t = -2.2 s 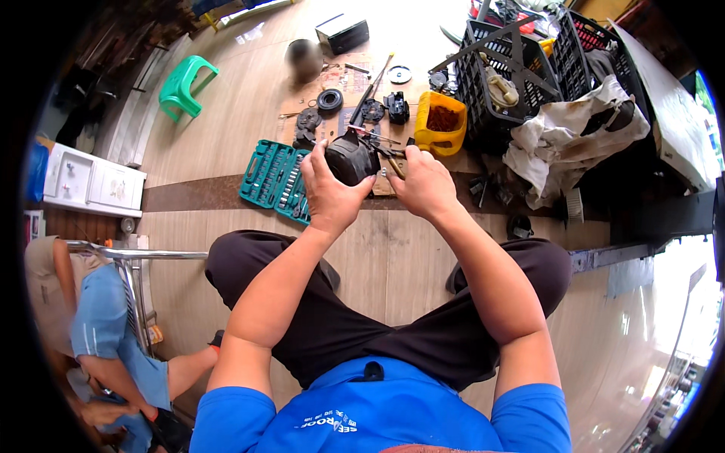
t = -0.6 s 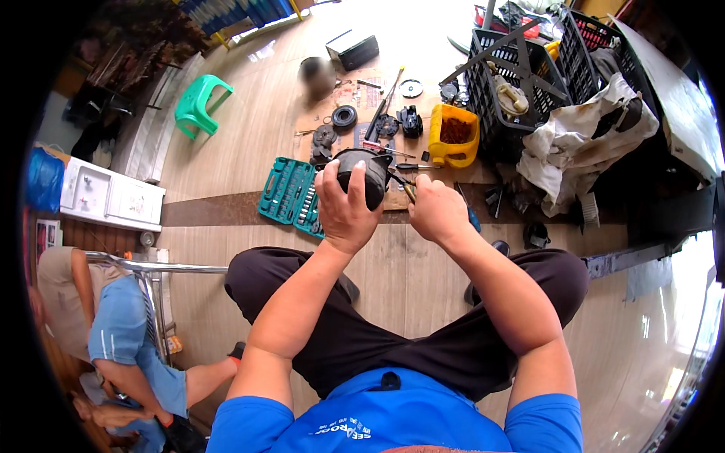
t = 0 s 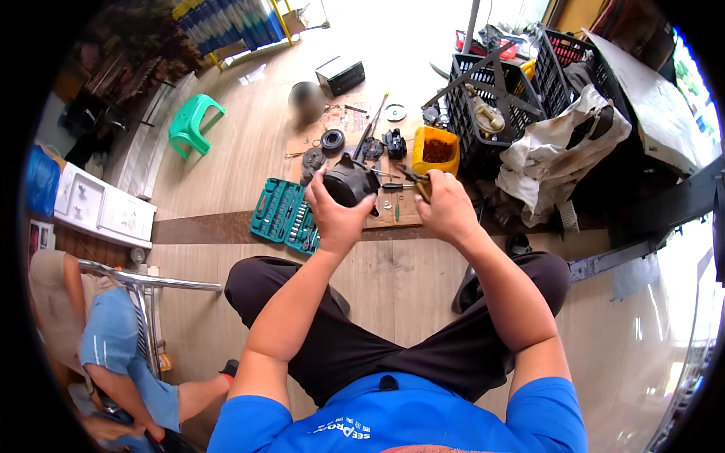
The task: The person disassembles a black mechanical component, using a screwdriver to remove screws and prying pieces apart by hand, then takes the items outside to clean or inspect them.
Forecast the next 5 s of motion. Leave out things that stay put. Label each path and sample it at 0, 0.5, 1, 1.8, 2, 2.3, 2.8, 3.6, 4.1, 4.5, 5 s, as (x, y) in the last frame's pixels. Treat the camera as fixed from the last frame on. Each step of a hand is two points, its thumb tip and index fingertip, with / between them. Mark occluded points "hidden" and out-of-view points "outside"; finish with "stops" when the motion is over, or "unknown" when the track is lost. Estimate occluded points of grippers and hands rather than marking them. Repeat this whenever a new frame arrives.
black round motor housing: (350, 183) (344, 213) (342, 214) (107, 211) (116, 181) (131, 131) (174, 35) outside outside outside outside
yellow-handled pliers: (418, 182) (411, 190) (413, 209) (367, 116) (356, 96) (342, 70) outside hidden hidden hidden outside
left hand: (370, 197)/(325, 171) (356, 210)/(330, 206) (352, 212)/(328, 213) (106, 194)/(109, 210) (111, 168)/(117, 183) (125, 121)/(128, 134) (176, 28)/(174, 39) outside outside outside outside
right hand: (420, 198)/(432, 178) (404, 206)/(414, 190) (400, 216)/(411, 210) (504, 256)/(523, 273) (412, 229)/(434, 238) (321, 84)/(327, 86) outside outside outside outside outside

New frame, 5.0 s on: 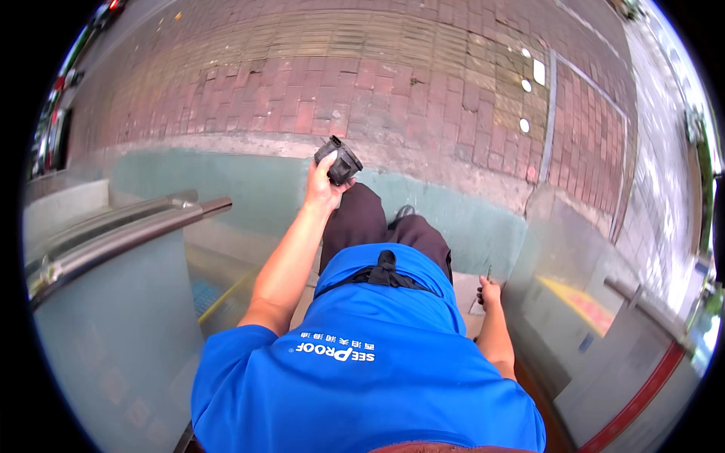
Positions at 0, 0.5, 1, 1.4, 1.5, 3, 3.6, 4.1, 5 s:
black round motor housing: (339, 161) (315, 94) (325, 69) (327, 66) (323, 67) (307, 45) (312, 36) (316, 35) (322, 32)
yellow-handled pliers: (487, 279) (446, 204) (396, 130) (351, 52) (343, 50) (326, 41) (332, 24) (332, 30) (338, 26)
left hand: (331, 154)/(337, 151) (312, 87)/(312, 94) (318, 62)/(323, 69) (319, 62)/(324, 67) (315, 62)/(321, 67) (301, 40)/(306, 43) (319, 36)/(300, 35) (321, 40)/(308, 30) (325, 40)/(320, 26)
right hand: (479, 276)/(480, 281) (398, 117)/(399, 125) (387, 125)/(396, 138) (352, 55)/(353, 52) (345, 52)/(345, 48) (327, 46)/(329, 45) (332, 27)/(333, 27) (330, 30)/(332, 28) (333, 28)/(331, 35)

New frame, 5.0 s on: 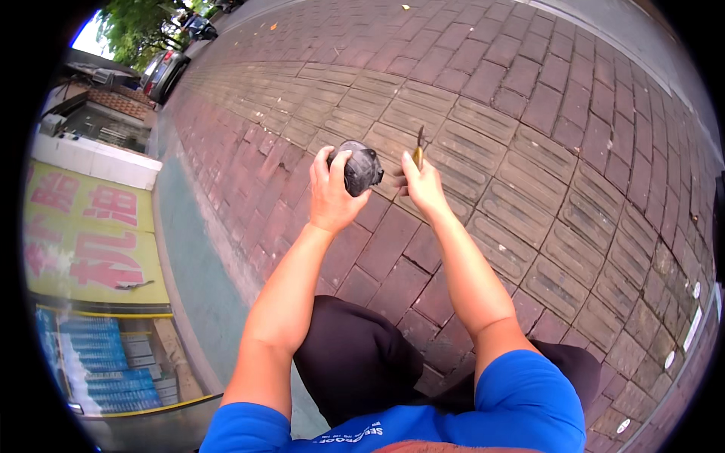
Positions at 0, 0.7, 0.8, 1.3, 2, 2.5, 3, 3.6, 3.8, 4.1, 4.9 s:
black round motor housing: (357, 168) (373, 165) (360, 164) (344, 158) (350, 156) (341, 169) (336, 174) (323, 188) (298, 202) (286, 248) (299, 259)
yellow-handled pliers: (418, 152) (415, 151) (403, 153) (380, 169) (382, 167) (377, 151) (374, 165) (398, 166) (439, 154) (456, 165) (499, 257)
black round motor end cap: hidden hidden hidden hidden hidden hidden hidden (288, 181) (281, 171) (273, 161) (273, 161)
left hand: (366, 190)/(350, 151) (389, 171)/(345, 149) (381, 174)/(336, 149) (364, 175)/(318, 144) (366, 175)/(328, 141) (357, 184)/(321, 151) (354, 186)/(314, 158) (335, 185)/(307, 181) (308, 211)/(277, 198) (299, 254)/(273, 243) (305, 265)/(280, 255)
right hand: (399, 156)/(397, 170) (396, 159)/(391, 165) (390, 160)/(394, 172) (369, 178)/(384, 163) (373, 171)/(386, 168) (374, 165)/(382, 160) (373, 174)/(385, 178) (397, 171)/(407, 190) (434, 158)/(437, 181) (456, 174)/(466, 191) (496, 258)/(509, 276)

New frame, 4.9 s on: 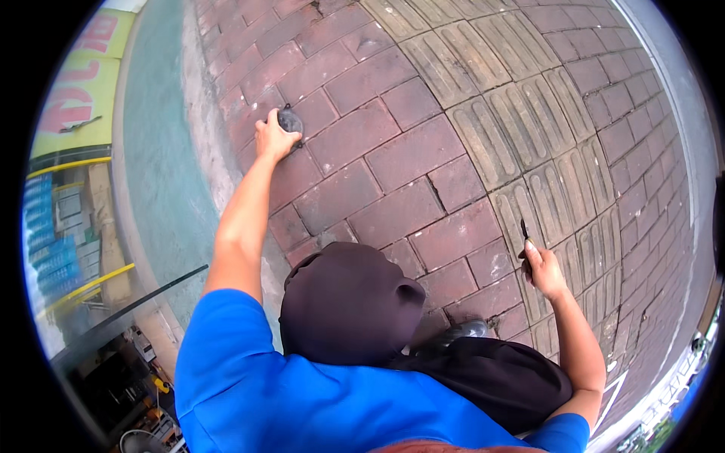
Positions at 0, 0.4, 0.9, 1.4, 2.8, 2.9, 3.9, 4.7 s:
black round motor housing: (289, 122) (260, 134) (269, 121) (290, 123) (291, 121) (288, 123) (269, 120) (261, 132)
yellow-handled pliers: (526, 242) (525, 242) (522, 243) (522, 243) (521, 243) (517, 244) (520, 250) (509, 246)
left hand: (294, 132)/(267, 110) (243, 127)/(259, 124) (249, 112)/(269, 112) (279, 103)/(291, 115) (296, 122)/(278, 100) (296, 125)/(279, 103) (278, 133)/(249, 114) (275, 136)/(245, 119)
right hand: (526, 244)/(522, 264) (526, 245)/(520, 265) (522, 247)/(520, 267) (519, 247)/(522, 268) (514, 248)/(519, 266) (514, 250)/(519, 268) (517, 254)/(521, 272) (505, 252)/(514, 269)

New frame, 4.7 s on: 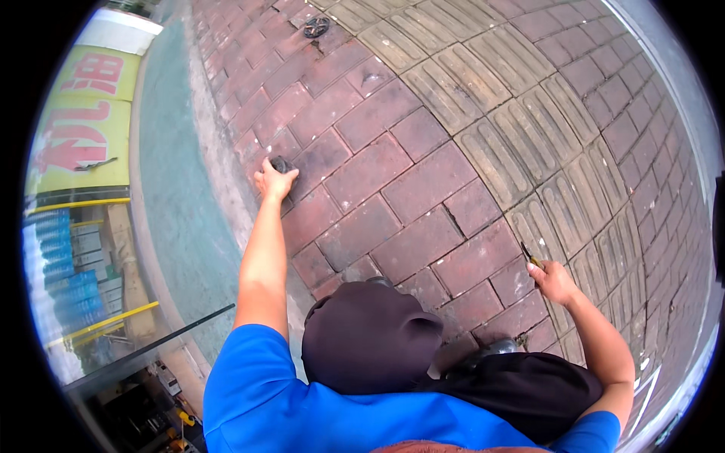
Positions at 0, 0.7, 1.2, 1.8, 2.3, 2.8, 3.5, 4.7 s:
black round motor housing: (281, 169) (291, 181) (292, 183) (286, 188) (279, 187) (281, 189) (317, 181) (309, 182)
left hand: (294, 172)/(264, 157) (299, 184)/(274, 160) (300, 185)/(270, 170) (295, 189)/(262, 175) (275, 178)/(274, 178) (266, 185)/(267, 180) (329, 185)/(304, 165) (320, 193)/(292, 166)
right hand: (529, 265)/(539, 281) (527, 271)/(539, 284) (528, 278)/(540, 289) (528, 280)/(540, 291) (536, 280)/(547, 291) (526, 278)/(539, 286) stops

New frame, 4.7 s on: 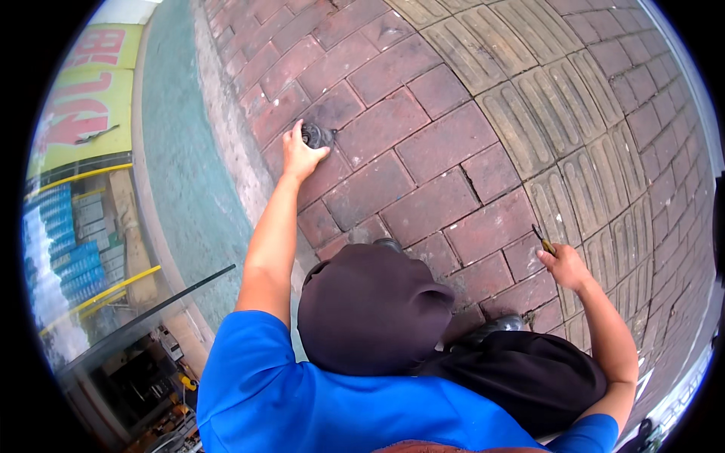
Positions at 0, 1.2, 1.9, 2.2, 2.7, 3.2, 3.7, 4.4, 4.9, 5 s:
black round motor housing: (315, 137) (284, 156) (273, 155) (282, 154) (276, 150) (267, 151) (273, 151) (319, 181) (293, 160) (308, 151)
yellow-handled pliers: (546, 245) (550, 245) (555, 233) (556, 235) (553, 239) (548, 240) (551, 243) stops
left hand: (326, 149)/(297, 120) (294, 154)/(262, 146) (284, 155)/(247, 155) (294, 157)/(260, 151) (255, 140)/(268, 146) (272, 155)/(252, 149) (272, 148)/(244, 138) (325, 200)/(307, 166) (282, 168)/(282, 151) (285, 168)/(267, 153)

